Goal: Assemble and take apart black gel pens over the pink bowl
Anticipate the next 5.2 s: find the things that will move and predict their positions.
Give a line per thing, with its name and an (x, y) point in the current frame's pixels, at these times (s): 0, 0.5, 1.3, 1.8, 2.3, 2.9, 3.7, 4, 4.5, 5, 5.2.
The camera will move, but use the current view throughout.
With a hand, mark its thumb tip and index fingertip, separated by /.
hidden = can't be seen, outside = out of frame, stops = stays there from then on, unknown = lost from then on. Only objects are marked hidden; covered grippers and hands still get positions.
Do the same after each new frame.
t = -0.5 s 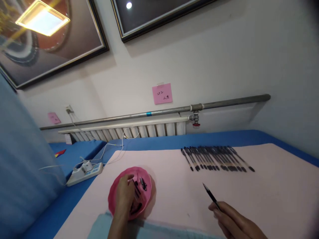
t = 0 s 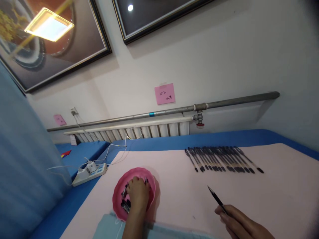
black gel pen: hidden hidden (214, 225) (200, 208) (192, 186) (188, 163) stops
clear and black pen cap: hidden (170, 186) (191, 207) (176, 192) (181, 171) (182, 155) hidden hidden hidden hidden hidden
left hand: (146, 182)/(143, 183) (169, 187)/(168, 184) (196, 210)/(192, 205) (177, 188)/(174, 186) (167, 180)/(164, 176) (176, 190)/(176, 182) (123, 166)/(124, 167) (116, 166)/(116, 171) (133, 179)/(134, 180) (142, 182)/(141, 188) (144, 182)/(143, 190)

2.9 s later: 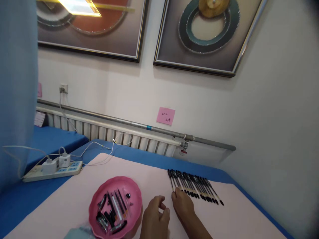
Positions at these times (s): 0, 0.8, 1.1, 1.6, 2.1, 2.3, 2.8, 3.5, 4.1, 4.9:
clear pen barrel: hidden hidden hidden hidden hidden hidden hidden (143, 197) (143, 202) (146, 204)
black ink refill: hidden hidden hidden hidden hidden hidden (124, 191) (139, 187) (128, 177) (133, 177)
left hand: (166, 208)/(166, 199) (119, 170)/(117, 172) (111, 168)/(107, 174) (119, 187)/(120, 189) (126, 193)/(123, 201) (129, 194)/(126, 203) (125, 196)/(124, 201) (143, 187)/(139, 194) (131, 173)/(127, 175) (137, 176)/(135, 180)
right hand: (176, 191)/(174, 195) (161, 193)/(165, 200) (158, 189)/(161, 196) (158, 190)/(161, 197) (159, 190)/(162, 197) (159, 190)/(162, 197) (159, 190)/(162, 197) (147, 200)/(143, 197) (146, 206)/(142, 211) (146, 206)/(142, 210)

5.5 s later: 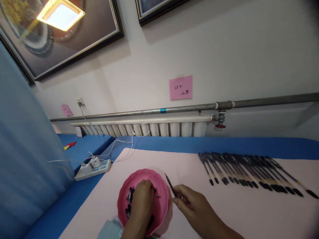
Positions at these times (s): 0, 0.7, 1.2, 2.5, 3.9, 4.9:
clear pen barrel: (179, 199) (180, 199) (182, 194) (183, 196) (170, 209) (178, 198)
black ink refill: (170, 185) (172, 186) (175, 182) (175, 183) (161, 198) hidden
black rubber pen grip: hidden hidden hidden hidden (150, 185) (168, 177)
left hand: (152, 189)/(155, 194) (133, 185)/(137, 186) (128, 189)/(133, 189) (140, 214)/(141, 208) (152, 185)/(149, 181) (156, 183)/(155, 177)
right hand: (175, 197)/(173, 199) (177, 196)/(176, 200) (178, 193)/(178, 196) (179, 194)/(179, 197) (170, 212)/(173, 221) (175, 194)/(174, 198)

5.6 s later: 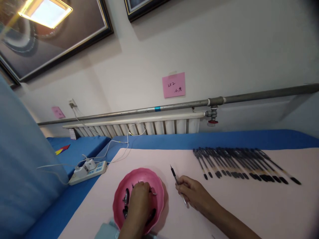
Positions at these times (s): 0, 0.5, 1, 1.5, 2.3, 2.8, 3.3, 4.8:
clear pen barrel: (181, 189) (181, 190) (174, 195) (168, 205) (170, 205) (170, 205) (170, 207) (172, 216)
black rubber pen grip: (173, 172) (173, 173) (165, 180) (158, 191) (160, 187) (160, 188) (160, 191) (159, 193)
silver pen tip cone: hidden hidden (150, 181) (151, 179) (155, 180) (155, 181) (157, 185) (155, 185)
left hand: (153, 191)/(154, 192) (155, 192)/(158, 195) (151, 179)/(150, 177) (152, 180)/(151, 178) (156, 179)/(157, 178) (156, 179)/(158, 178) (158, 181)/(158, 183) (156, 183)/(160, 184)
right hand: (178, 186)/(179, 189) (177, 186)/(179, 189) (172, 196)/(173, 199) (169, 209)/(168, 211) (167, 206)/(168, 210) (168, 206)/(169, 210) (168, 207)/(169, 211) (169, 212)/(169, 216)

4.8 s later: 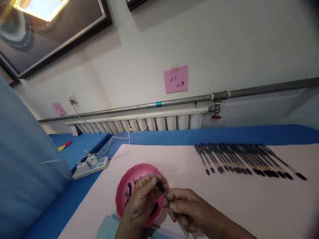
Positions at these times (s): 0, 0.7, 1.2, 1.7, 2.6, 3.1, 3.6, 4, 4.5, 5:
clear pen barrel: (174, 210) (184, 181) (183, 180) (183, 180) (183, 173) stops
black rubber pen grip: (161, 188) (177, 166) (177, 167) (177, 166) (191, 161) (194, 163) stops
silver pen tip cone: (157, 181) (175, 161) (175, 161) (175, 161) (195, 156) (198, 158) (200, 160) stops
small black pen end plug: hidden (150, 187) (150, 187) (155, 184) (163, 180) (171, 188) (169, 186) stops
left hand: (158, 178)/(162, 179) (142, 183)/(145, 185) (150, 186)/(151, 188) (150, 182)/(150, 186) (163, 181)/(163, 182) (174, 189)/(170, 190) (171, 186)/(167, 186) (164, 175)/(170, 189) (165, 176)/(171, 187) (167, 177)/(172, 191)
right hand: (171, 207)/(171, 210) (180, 176)/(183, 183) (179, 176)/(183, 183) (179, 176)/(183, 183) (182, 172)/(181, 173) (182, 172)/(180, 174) stops

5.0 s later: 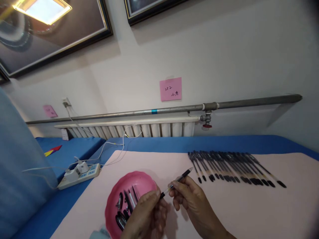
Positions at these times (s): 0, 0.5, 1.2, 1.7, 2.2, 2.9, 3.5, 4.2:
clear pen barrel: (175, 183) (175, 184) (174, 196) (175, 196) (172, 196) (162, 216) (165, 214) (192, 182)
black rubber pen grip: (186, 173) (185, 174) (170, 177) (171, 177) (167, 177) (152, 200) (153, 195) hidden
silver pen tip cone: (191, 169) (190, 169) (168, 172) (169, 171) (165, 171) hidden hidden hidden
small black pen end plug: (162, 195) (162, 196) (178, 215) (179, 215) (177, 216) (177, 238) (178, 236) hidden
clear and black pen cap: hidden hidden hidden hidden (123, 183) (139, 182) (147, 184) (186, 167)
left hand: (160, 185)/(165, 200) (160, 186)/(164, 199) (119, 187)/(122, 190) (123, 203)/(125, 203) (125, 184)/(126, 185) (141, 180)/(139, 180) (150, 184)/(149, 186) (154, 186)/(154, 186)
right hand: (173, 180)/(174, 185) (172, 180)/(174, 185) (170, 187)/(176, 197) (171, 189)/(174, 195) (169, 190)/(166, 192) (158, 215)/(162, 226) (160, 210)/(161, 216) (191, 184)/(189, 183)

